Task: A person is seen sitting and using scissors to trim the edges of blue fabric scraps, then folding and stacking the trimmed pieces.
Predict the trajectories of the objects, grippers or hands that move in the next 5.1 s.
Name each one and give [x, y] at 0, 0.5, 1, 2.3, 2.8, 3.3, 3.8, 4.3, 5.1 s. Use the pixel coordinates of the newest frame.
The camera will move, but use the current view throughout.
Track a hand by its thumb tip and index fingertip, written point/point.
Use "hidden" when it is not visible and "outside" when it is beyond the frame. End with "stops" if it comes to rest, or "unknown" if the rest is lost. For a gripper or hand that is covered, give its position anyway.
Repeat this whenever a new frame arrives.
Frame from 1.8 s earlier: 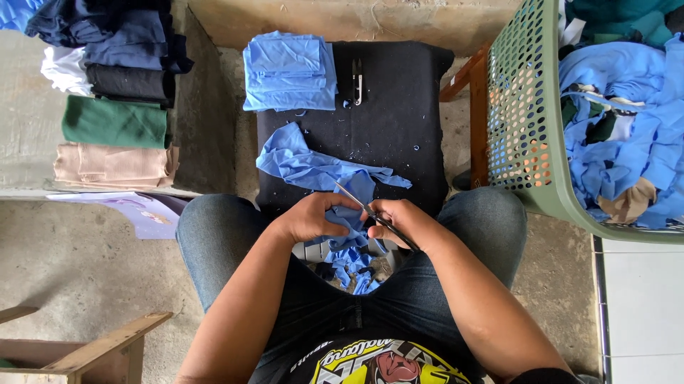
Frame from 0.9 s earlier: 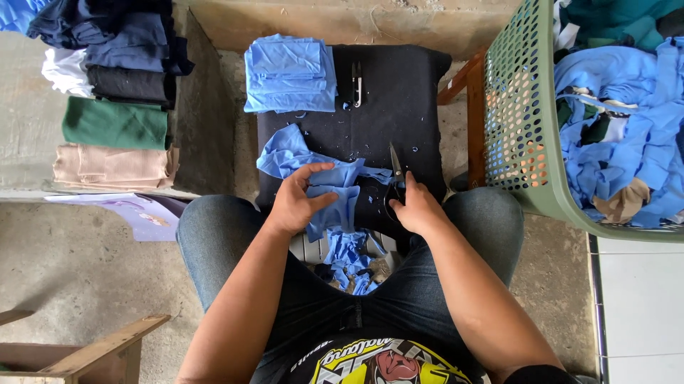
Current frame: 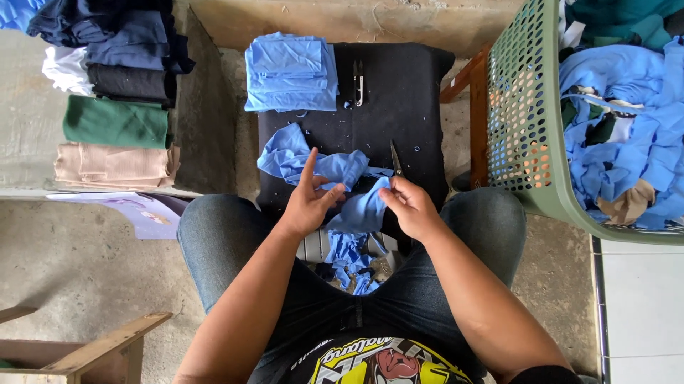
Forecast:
small light blue fabric piece: [361, 210] [370, 206] [374, 210] [357, 205] [359, 197] [356, 197] [345, 193] [346, 205] [350, 206]
left hand: [339, 187]/[312, 150] [359, 202]/[352, 199] [359, 204]/[356, 208] [344, 189]/[334, 187] [349, 184]/[331, 182] [339, 181]/[345, 189] [328, 175]/[337, 181] [343, 197]/[344, 199] [336, 184]/[343, 189]
right hand: [378, 189]/[378, 197] [395, 184]/[387, 186] [393, 185]/[386, 188] [397, 184]/[394, 159] [395, 188]/[402, 153] [394, 187]/[404, 153] [371, 208]/[379, 167] [362, 211]/[365, 204] [385, 196]/[390, 186]

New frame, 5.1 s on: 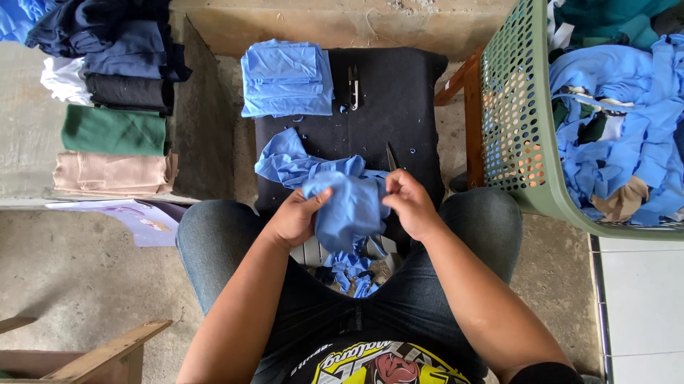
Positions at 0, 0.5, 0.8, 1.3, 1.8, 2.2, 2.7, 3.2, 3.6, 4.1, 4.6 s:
small light blue fabric piece: [348, 209] [349, 192] [351, 185] [352, 182] [352, 183] [363, 199] [360, 207] [368, 202] stops
left hand: [333, 188]/[340, 192] [336, 200]/[332, 187] [309, 176]/[303, 166] [317, 192]/[315, 172] [314, 183]/[312, 180] [318, 184]/[317, 183] [338, 193]/[334, 191] [345, 210]/[358, 189] [346, 208]/[353, 185] [349, 208]/[347, 184] [351, 208]/[342, 205]
right hand: [383, 199]/[388, 189] [383, 189]/[387, 172] [400, 175]/[394, 168] [390, 189]/[391, 169] [406, 172]/[404, 176] [417, 168]/[412, 177] [384, 187]/[389, 184] [356, 210]/[367, 190] [369, 201]/[370, 194] [379, 194]/[370, 191] [382, 193]/[376, 185]

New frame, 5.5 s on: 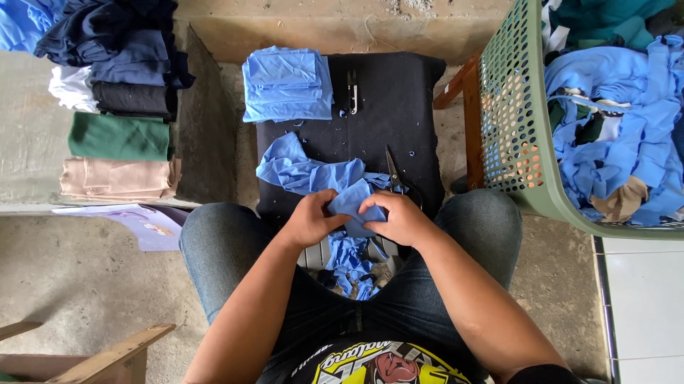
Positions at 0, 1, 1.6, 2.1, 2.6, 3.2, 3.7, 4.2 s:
left hand: [349, 217]/[342, 212] [354, 210]/[353, 192] [354, 221]/[359, 203] [349, 212]/[353, 194] [356, 221]/[355, 215] [356, 217]/[354, 207] [354, 211]/[354, 207] [345, 201]/[350, 207]
right hand: [364, 227]/[361, 214] [368, 211]/[367, 179] [369, 204]/[370, 194] [375, 192]/[376, 183] [368, 203]/[367, 192] [368, 205]/[368, 190] [363, 213]/[361, 196] [363, 215]/[358, 198]

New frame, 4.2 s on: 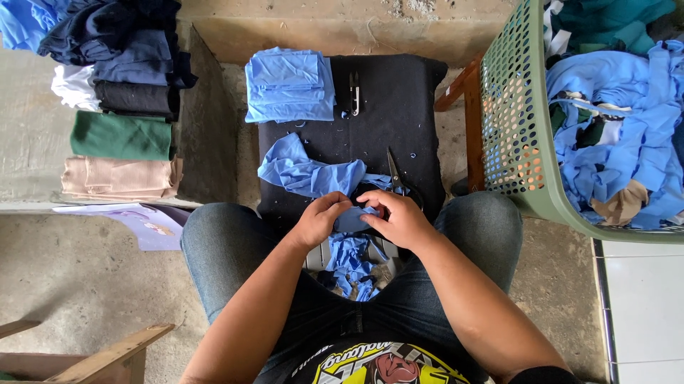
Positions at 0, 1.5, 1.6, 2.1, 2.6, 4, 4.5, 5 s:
left hand: [346, 202]/[351, 208] [358, 214]/[362, 215] [359, 214]/[365, 214] [355, 208]/[361, 205] [359, 219]/[364, 202] [336, 209]/[357, 206] stops
right hand: [364, 217]/[359, 199] [365, 223]/[366, 183] [360, 231]/[362, 183] [358, 229]/[358, 189] [362, 219]/[361, 202] [369, 215]/[362, 208] [377, 209]/[364, 207] [376, 205]/[364, 206]

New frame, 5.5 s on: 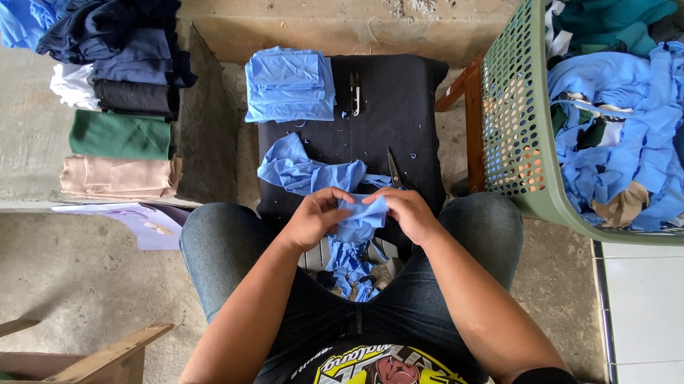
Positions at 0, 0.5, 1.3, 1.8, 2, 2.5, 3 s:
left hand: [348, 217]/[356, 201] [352, 226]/[354, 186] [346, 211]/[353, 193] [331, 205]/[347, 199] [346, 211]/[347, 201] [350, 213]/[348, 189] [354, 220]/[357, 208]
right hand: [382, 203]/[364, 203] [366, 220]/[363, 191] [366, 216]/[361, 210] [365, 218]/[361, 217] [364, 216]/[364, 212] [365, 218]/[363, 188] [368, 217]/[365, 204]

